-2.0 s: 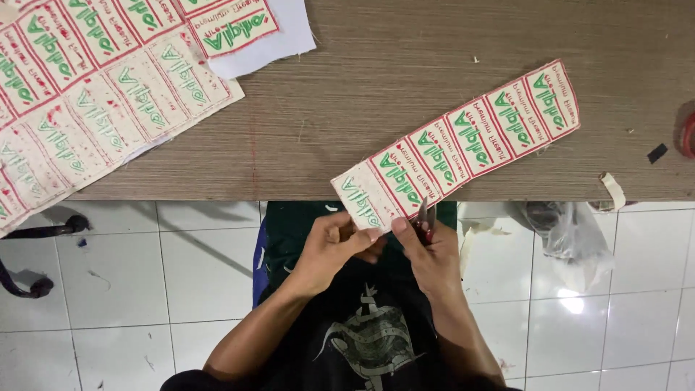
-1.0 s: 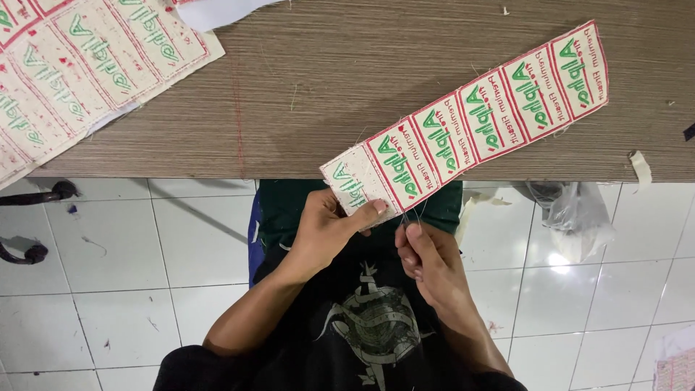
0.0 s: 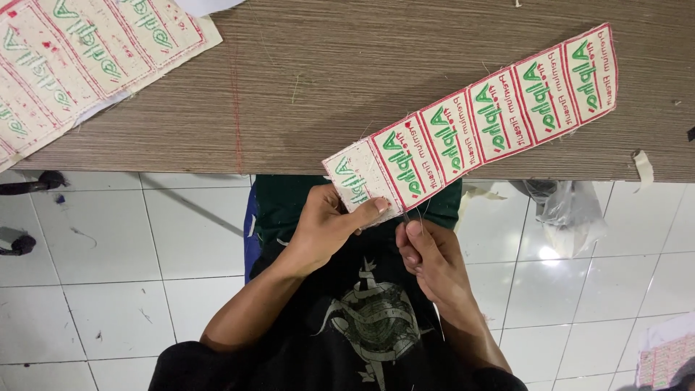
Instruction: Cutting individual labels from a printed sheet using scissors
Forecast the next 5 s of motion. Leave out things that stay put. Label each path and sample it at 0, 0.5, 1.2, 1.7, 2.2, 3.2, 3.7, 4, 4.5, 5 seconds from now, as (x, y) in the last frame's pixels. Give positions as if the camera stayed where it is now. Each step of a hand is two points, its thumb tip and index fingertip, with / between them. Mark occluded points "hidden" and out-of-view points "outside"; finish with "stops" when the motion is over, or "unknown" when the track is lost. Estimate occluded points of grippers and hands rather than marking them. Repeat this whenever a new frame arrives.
red-handled thread snips: (413, 220) (411, 220) (410, 220) (409, 219) (412, 225) (423, 247) (412, 223) (409, 219) stops
left hand: (395, 197)/(382, 204) (396, 198)/(382, 203) (397, 196)/(384, 204) (401, 201)/(389, 208) (391, 198)/(388, 194) (377, 200)/(371, 210) (387, 200)/(383, 198) stops
right hand: (412, 220)/(395, 244) (411, 219)/(395, 245) (412, 220)/(398, 248) (413, 216)/(398, 247) (417, 225)/(394, 249) (433, 243)/(409, 269) (420, 224)/(399, 248) (413, 218)/(392, 240) (411, 219)/(394, 245) (408, 221)/(395, 249)

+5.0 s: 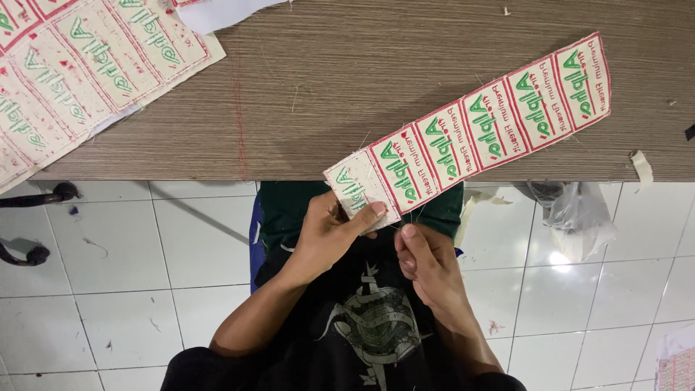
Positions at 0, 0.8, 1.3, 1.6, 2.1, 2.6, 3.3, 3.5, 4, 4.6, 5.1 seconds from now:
strip of red and green Alpha labels: (481, 128) (483, 139) (480, 140) (479, 140) (484, 146) (478, 143) (487, 150) (480, 146) (474, 147) (475, 147) (480, 156)
single embroidered Alpha label: (362, 193) (362, 199) (360, 203) (360, 205) (365, 208) (359, 206) (368, 213) (362, 211) (359, 214) (360, 217) (363, 218)
red-handled thread snips: (405, 223) (398, 218) (394, 217) (392, 214) (393, 213) (412, 257) (398, 210) (391, 209) stops
left hand: (382, 205)/(380, 197) (389, 210)/(381, 216) (389, 203)/(381, 208) (380, 199)/(372, 220) (381, 203)/(364, 230) (380, 190)/(371, 214) (385, 193)/(395, 211) (374, 191)/(390, 211) (372, 193)/(389, 212) (373, 197)/(379, 228) (377, 204)/(374, 202)
right hand: (407, 224)/(395, 252) (405, 220)/(391, 244) (402, 221)/(390, 246) (398, 216)/(387, 243) (396, 207)/(394, 243) (411, 234)/(400, 274) (408, 206)/(399, 250) (399, 205)/(391, 246) (396, 206)/(388, 245) (393, 203)/(386, 241) (398, 207)/(389, 244)

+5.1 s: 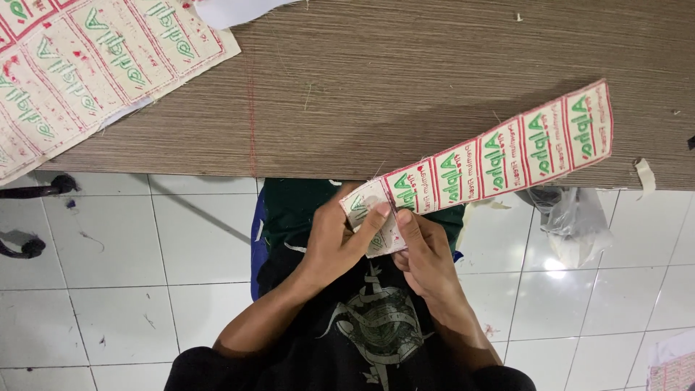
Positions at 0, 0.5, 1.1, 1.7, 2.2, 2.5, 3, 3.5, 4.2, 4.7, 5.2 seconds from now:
strip of red and green Alpha labels: (492, 160) (499, 160) (486, 150) (485, 151) (487, 145) (498, 149) (494, 135) (493, 131) (495, 134) (494, 126) (488, 123)
single embroidered Alpha label: (372, 218) (373, 224) (380, 219) (369, 219) (369, 219) (373, 224) (373, 229) (373, 233) (374, 242) (374, 243) (378, 248)
red-handled thread snips: (399, 210) (400, 212) (466, 227) (415, 223) (400, 217) (398, 210) (397, 211) (396, 214) (390, 211) stops
left hand: (388, 205)/(384, 203) (385, 210)/(382, 208) (400, 224)/(394, 193) (390, 211)/(385, 208) (387, 208)/(382, 201) (388, 215)/(387, 211) (391, 198)/(386, 204) (388, 203)/(382, 214) (386, 217)/(371, 228) (378, 211)/(376, 211) (386, 212)/(384, 213)
right hand: (406, 208)/(397, 244) (406, 199)/(390, 242) (416, 216)/(441, 213) (430, 220)/(407, 267) (408, 215)/(404, 249) (406, 210)/(399, 244) (405, 208)/(388, 239) (406, 213)/(392, 251) (398, 214)/(384, 249) (397, 216)/(386, 252) (392, 214)/(385, 244)

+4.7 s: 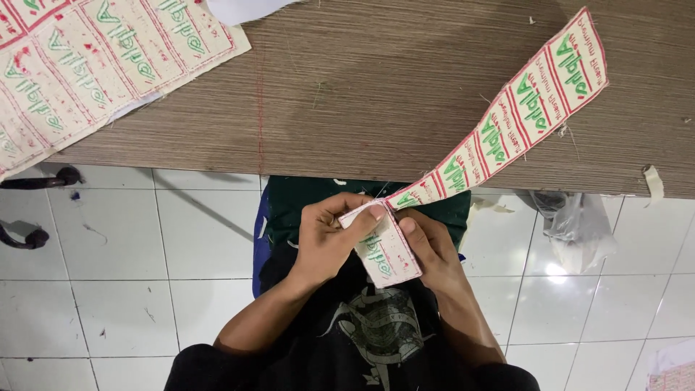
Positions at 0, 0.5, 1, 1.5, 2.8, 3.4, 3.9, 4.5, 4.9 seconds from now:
single embroidered Alpha label: (380, 242) (384, 247) (386, 245) (388, 248) (412, 239) (404, 238) (396, 237) (384, 237) (391, 234)
red-handled thread snips: (397, 215) (398, 211) (401, 214) (403, 217) (477, 246) (457, 251) (499, 251) (427, 235) (440, 224)
left hand: (386, 210)/(383, 210) (393, 212)/(391, 213) (392, 209)/(392, 205) (395, 215)/(394, 208) (395, 268)/(403, 274) (389, 266)/(398, 273) (385, 242)/(385, 237) (384, 218)/(387, 211) (391, 234)/(389, 210)
right hand: (404, 216)/(392, 252) (399, 214)/(391, 244) (410, 216)/(394, 249) (413, 218)/(395, 255) (440, 237)/(448, 230) (417, 248)/(428, 223) (467, 228)/(459, 230) (387, 258)/(407, 213) (404, 217)/(409, 214)

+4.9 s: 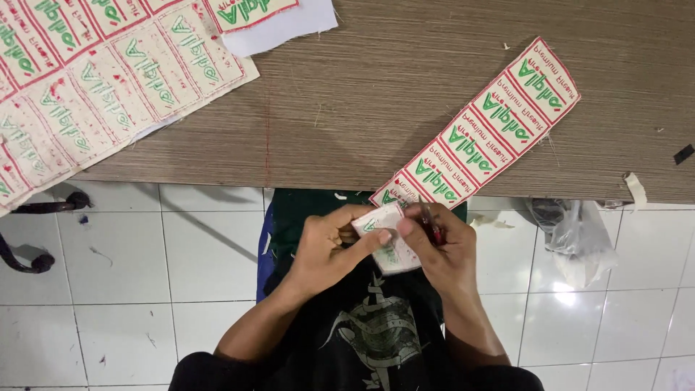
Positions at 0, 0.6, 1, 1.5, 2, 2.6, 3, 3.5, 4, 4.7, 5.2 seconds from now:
single embroidered Alpha label: (388, 238) (365, 220) (361, 220) (359, 223) (360, 224) (361, 225) (361, 226) (361, 224) (365, 225) (363, 241) (375, 253)
red-handled thread snips: (432, 227) (425, 226) (402, 231) (398, 232) (399, 230) (395, 228) (396, 227) (395, 225) (420, 215) (409, 225) (408, 237)
left hand: (387, 237)/(385, 215) (391, 231)/(386, 218) (391, 225)/(382, 229) (393, 227)/(385, 230) (395, 227)/(388, 227) (399, 229)/(388, 235) (403, 228)/(392, 233) (405, 225)/(391, 235) (406, 228)/(391, 233) (380, 233)/(379, 232) (389, 245)/(389, 242)
right hand: (399, 222)/(404, 219) (391, 233)/(402, 226) (413, 236)/(398, 245) (408, 239)/(401, 253) (417, 236)/(405, 260) (407, 232)/(397, 251) (407, 229)/(400, 250) (406, 230)/(396, 250) (430, 224)/(409, 251) (426, 229)/(413, 234) (422, 239)/(421, 257)

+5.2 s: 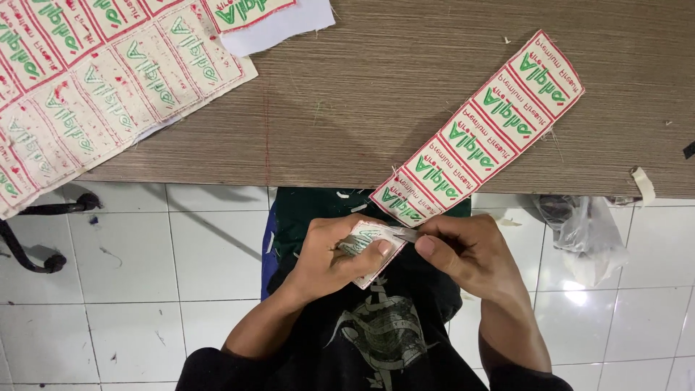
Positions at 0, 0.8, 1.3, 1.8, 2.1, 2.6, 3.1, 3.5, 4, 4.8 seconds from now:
right hand: (420, 237)/(420, 255) (431, 235)/(434, 261) (427, 237)/(427, 261) (430, 236)/(439, 264) (432, 236)/(438, 263) (427, 239)/(432, 265) (429, 240)/(432, 262) (415, 239)/(422, 259) (417, 238)/(421, 257) (411, 235)/(414, 260)

